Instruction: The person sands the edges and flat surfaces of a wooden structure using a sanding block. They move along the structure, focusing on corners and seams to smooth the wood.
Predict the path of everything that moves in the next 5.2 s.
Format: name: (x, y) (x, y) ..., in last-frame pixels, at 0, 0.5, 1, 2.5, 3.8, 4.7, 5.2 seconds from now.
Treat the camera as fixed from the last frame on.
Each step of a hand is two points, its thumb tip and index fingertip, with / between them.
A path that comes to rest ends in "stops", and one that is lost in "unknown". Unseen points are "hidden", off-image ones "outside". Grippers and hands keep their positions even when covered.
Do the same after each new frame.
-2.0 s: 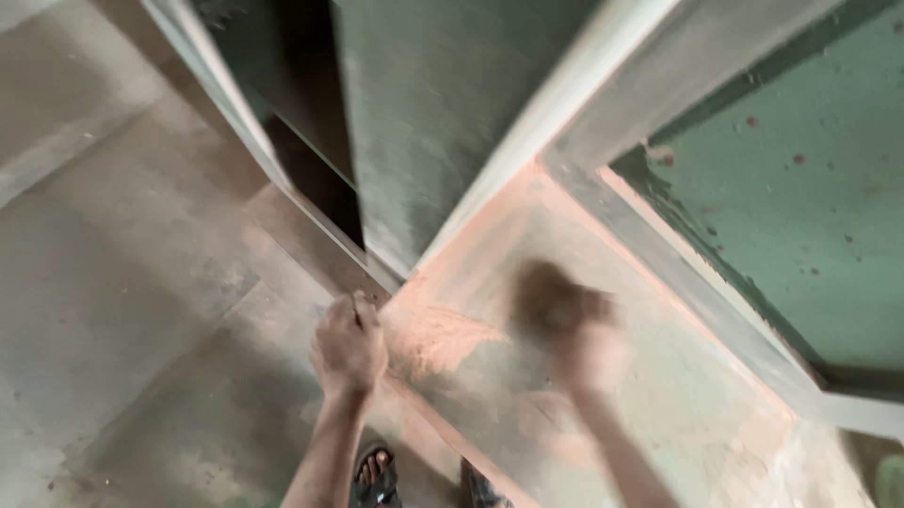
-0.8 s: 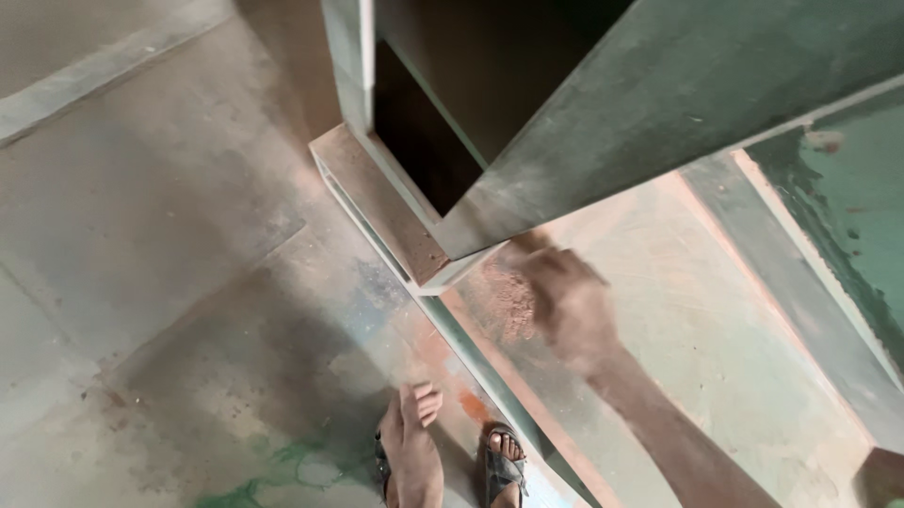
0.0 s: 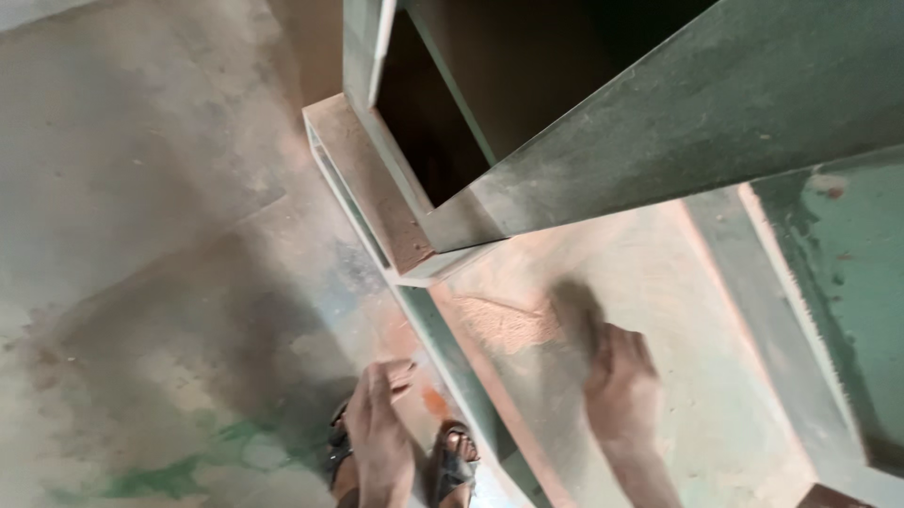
dark sandpaper block: (605, 336) (502, 318) (367, 359) (671, 356) (707, 206) (775, 291) (679, 147)
left hand: (371, 369)/(408, 363) (373, 348)/(410, 336) (237, 401)/(273, 377) (686, 338)/(654, 328) (673, 303)/(653, 253) (676, 291)/(660, 239) (673, 287)/(652, 233)
right hand: (610, 338)/(607, 323) (515, 337)/(503, 308) (377, 384)/(375, 364) (698, 350)/(676, 328) (704, 232)/(694, 192) (747, 314)/(761, 267) (644, 171)/(664, 120)

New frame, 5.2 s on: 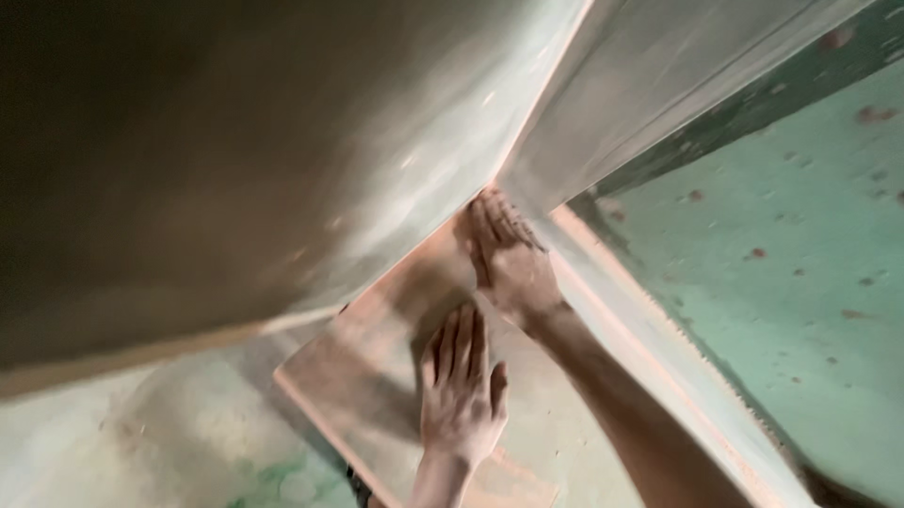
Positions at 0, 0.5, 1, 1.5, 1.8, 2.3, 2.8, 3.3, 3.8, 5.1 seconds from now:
dark sandpaper block: (504, 220) (480, 225) (379, 310) (299, 318) (365, 289) (359, 294) (337, 298) (279, 354) (337, 323) (279, 330)
left hand: (501, 364)/(474, 314) (466, 360)/(425, 317) (265, 329)/(234, 328) (249, 337)/(257, 336) (228, 337)/(252, 330) (208, 344)/(244, 333) (204, 343)/(243, 333) (211, 345)/(243, 336) (232, 341)/(241, 331) (236, 338)/(240, 327)
right hand: (470, 250)/(481, 199) (441, 243)/(455, 205) (334, 321)/(346, 278) (267, 342)/(253, 294) (326, 314)/(330, 261) (324, 300)/(323, 260) (302, 304)/(313, 260) (252, 377)/(257, 320) (279, 355)/(280, 302) (245, 364)/(239, 303)

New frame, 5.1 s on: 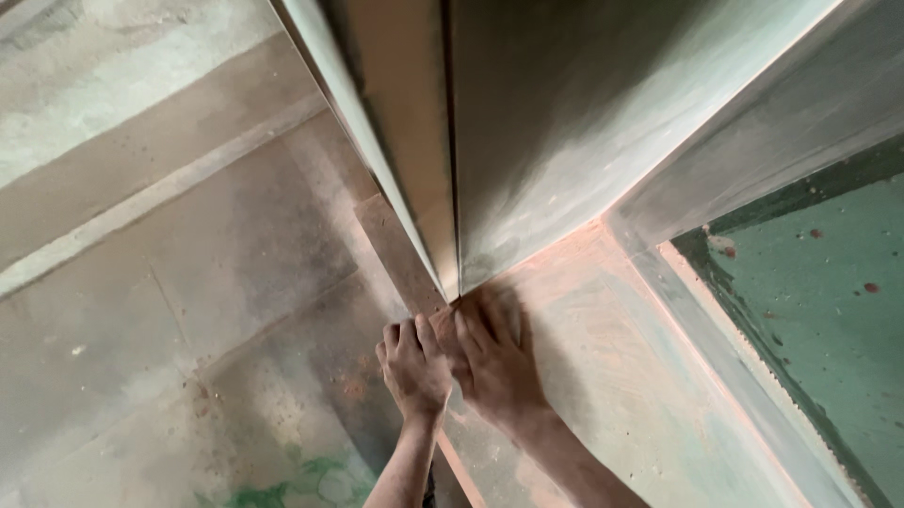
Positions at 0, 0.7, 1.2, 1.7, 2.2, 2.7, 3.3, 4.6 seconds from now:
dark sandpaper block: (489, 319) (478, 327) (536, 301) (482, 331) (516, 310) (529, 304) (555, 292) (602, 251)
right hand: (455, 347)/(457, 291) (456, 339)/(455, 292) (474, 331)/(479, 283) (475, 327)/(462, 294) (482, 319)/(482, 298) (485, 301)/(499, 262) (512, 309)/(510, 272) (590, 269)/(564, 233)

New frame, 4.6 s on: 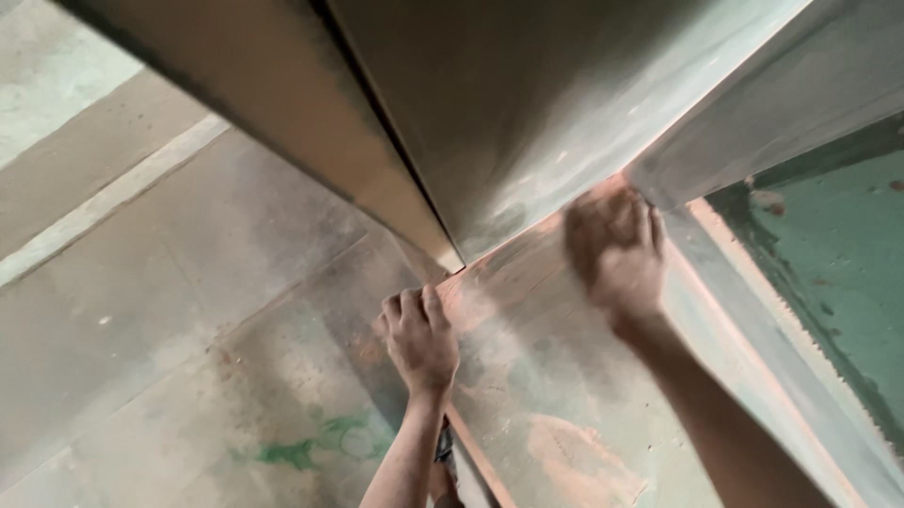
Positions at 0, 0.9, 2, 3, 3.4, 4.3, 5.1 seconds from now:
dark sandpaper block: (624, 226) (606, 222) (588, 221) (590, 247) (589, 234) (638, 202) (644, 218)
left hand: (426, 293)/(423, 295) (537, 282)/(540, 236) (538, 279)/(533, 229) (539, 280)/(531, 229) (540, 283)/(534, 231) (543, 277)/(533, 230) (550, 274)/(543, 232)
right hand: (610, 245)/(584, 205) (554, 227)/(578, 186) (549, 253)/(556, 208) (555, 250)/(548, 218) (552, 234)/(539, 211) (575, 209)/(596, 167) (589, 212)/(617, 181)

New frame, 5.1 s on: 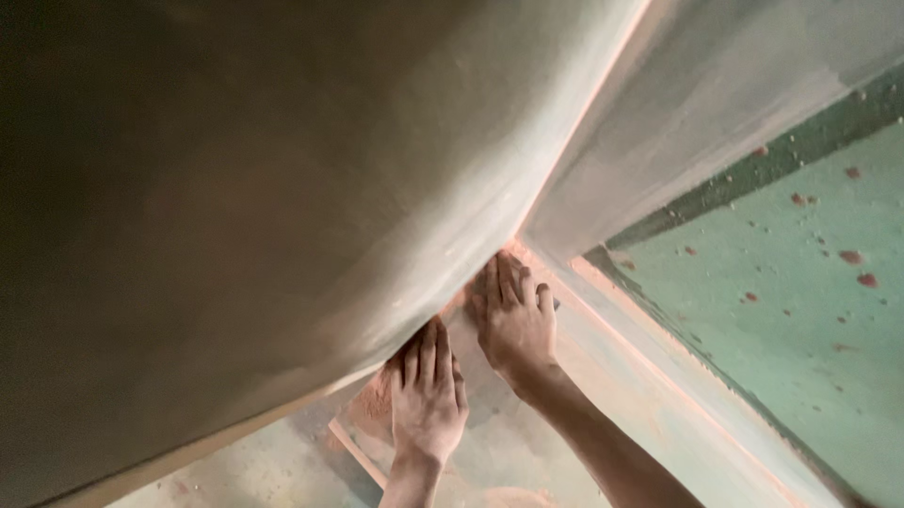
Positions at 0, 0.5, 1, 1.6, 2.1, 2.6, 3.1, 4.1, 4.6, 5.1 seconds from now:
dark sandpaper block: (525, 291) (518, 302) (533, 284) (515, 288) (533, 268) (548, 263) (536, 281) (515, 283) (538, 281) (542, 290)
right hand: (476, 296)/(495, 260) (474, 310)/(481, 262) (511, 295)/(511, 281) (505, 289)/(500, 250) (531, 287)/(528, 260) (515, 256)/(517, 237) (526, 282)/(494, 251) (532, 286)/(497, 257) (516, 282)/(501, 253) (485, 290)/(506, 252)

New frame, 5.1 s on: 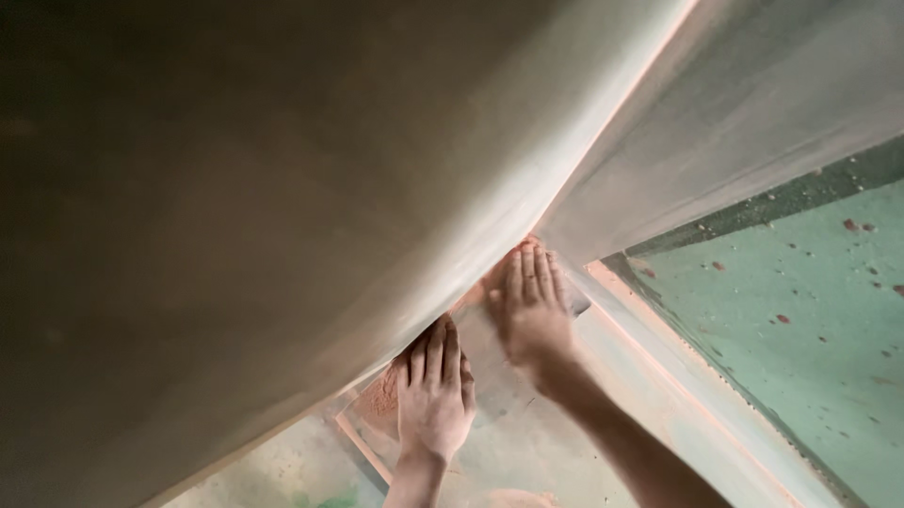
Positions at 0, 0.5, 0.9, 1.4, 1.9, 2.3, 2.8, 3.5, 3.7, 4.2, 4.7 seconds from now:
dark sandpaper block: (554, 291) (541, 298) (550, 286) (537, 297) (557, 281) (541, 298) (560, 266) (560, 279) (564, 277) (559, 271) (540, 309)
right hand: (496, 289)/(518, 250) (484, 300)/(508, 269) (482, 276)/(523, 237) (524, 317)/(500, 260) (552, 297)/(524, 248) (521, 299)/(498, 270) (528, 275)/(528, 243) (542, 296)/(531, 248) (535, 287)/(533, 245) (528, 280)/(540, 235) (499, 316)/(493, 268)

